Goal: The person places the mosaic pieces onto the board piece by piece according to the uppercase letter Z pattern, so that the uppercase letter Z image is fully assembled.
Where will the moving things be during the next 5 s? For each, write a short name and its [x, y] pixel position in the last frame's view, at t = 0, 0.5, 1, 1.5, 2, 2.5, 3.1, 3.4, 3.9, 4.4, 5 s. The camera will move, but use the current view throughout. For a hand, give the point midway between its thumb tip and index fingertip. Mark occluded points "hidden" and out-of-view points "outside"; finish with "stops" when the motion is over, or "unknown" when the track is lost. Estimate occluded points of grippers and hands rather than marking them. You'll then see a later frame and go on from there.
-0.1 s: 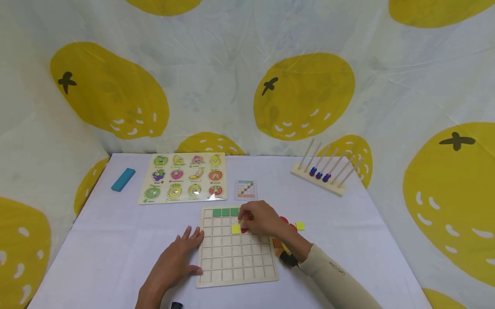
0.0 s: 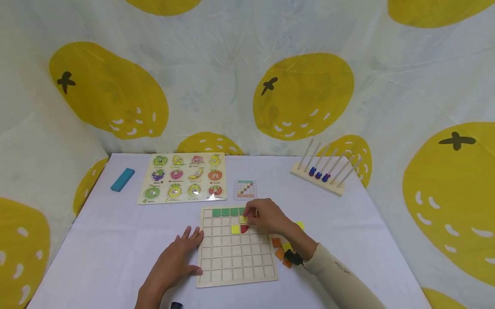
red quarter-circle tile: [284, 221] [284, 221] [283, 218] [274, 221] [252, 226] [236, 237] [236, 240] stops
right hand: [251, 223] [281, 216] [285, 222] [277, 222] [259, 229] [242, 237] [240, 240] [239, 240] [239, 240] [262, 229] [300, 222]

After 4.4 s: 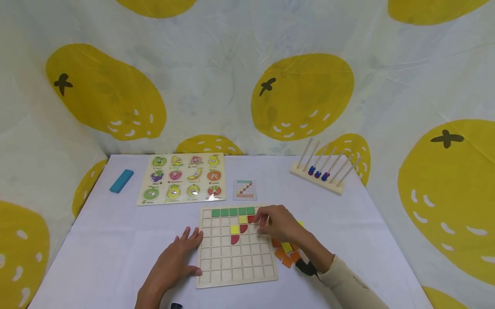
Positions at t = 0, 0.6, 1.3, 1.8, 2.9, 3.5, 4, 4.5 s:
yellow square tile: [300, 223] [299, 223] [298, 223] [286, 216] [231, 233] [225, 241] stops
right hand: [261, 229] [299, 221] [304, 225] [295, 215] [237, 233] [231, 238] [230, 238] [228, 242]

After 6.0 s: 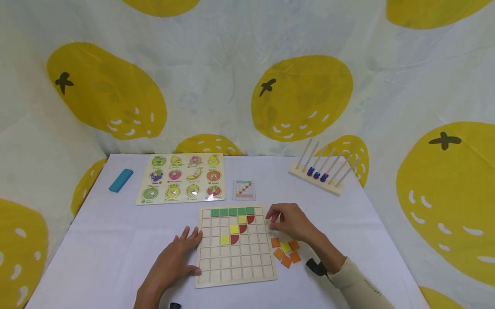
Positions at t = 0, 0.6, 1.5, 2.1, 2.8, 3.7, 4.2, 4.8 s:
red quarter-circle tile: hidden [290, 227] [268, 229] [240, 237] [225, 248] stops
right hand: [273, 225] [294, 229] [274, 231] [245, 239] [231, 249] [228, 250] [228, 252] [249, 242]

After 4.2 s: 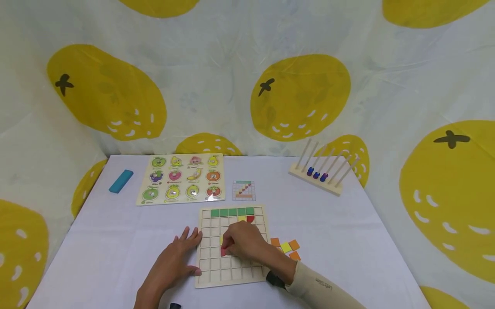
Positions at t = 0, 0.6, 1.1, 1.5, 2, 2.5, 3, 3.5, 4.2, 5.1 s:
yellow square tile: [285, 247] [285, 247] [285, 247] [285, 247] [284, 238] [262, 237] [230, 244] [215, 249] stops
right hand: [228, 252] [249, 242] [280, 237] [292, 248] [290, 239] [269, 238] [237, 245] [221, 248] [222, 252] [273, 240]

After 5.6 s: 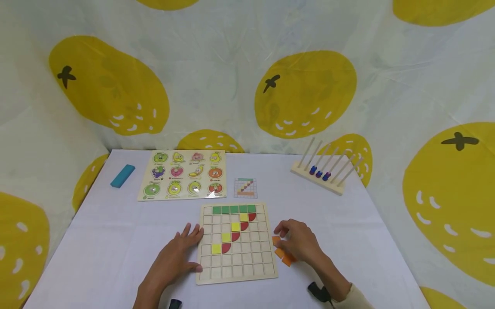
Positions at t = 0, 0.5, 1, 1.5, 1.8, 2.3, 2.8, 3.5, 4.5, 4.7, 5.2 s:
orange square tile: [276, 240] [278, 241] [266, 243] [232, 255] [219, 256] [215, 255] [217, 260] stops
right hand: [281, 242] [283, 243] [270, 244] [235, 257] [223, 258] [219, 256] [220, 261] [242, 250] [284, 258] [283, 255] [283, 249]

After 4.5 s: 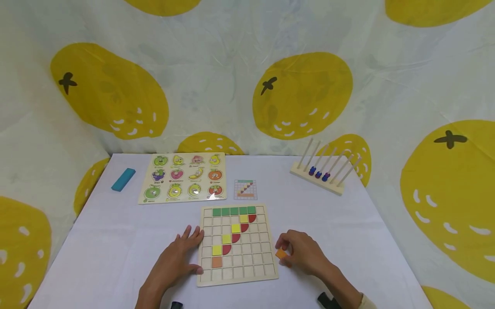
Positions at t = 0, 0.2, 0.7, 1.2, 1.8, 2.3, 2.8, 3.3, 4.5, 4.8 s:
orange square tile: [281, 254] [280, 251] [279, 248] [263, 249] [230, 261] stops
orange square tile: [288, 260] [288, 260] [288, 260] [288, 260] [288, 260] [288, 260] [288, 260] hidden [282, 253] [268, 249]
right hand: [284, 258] [283, 256] [283, 250] [265, 249] [229, 258] [228, 259] [238, 256] [271, 252] [287, 253] [274, 250]

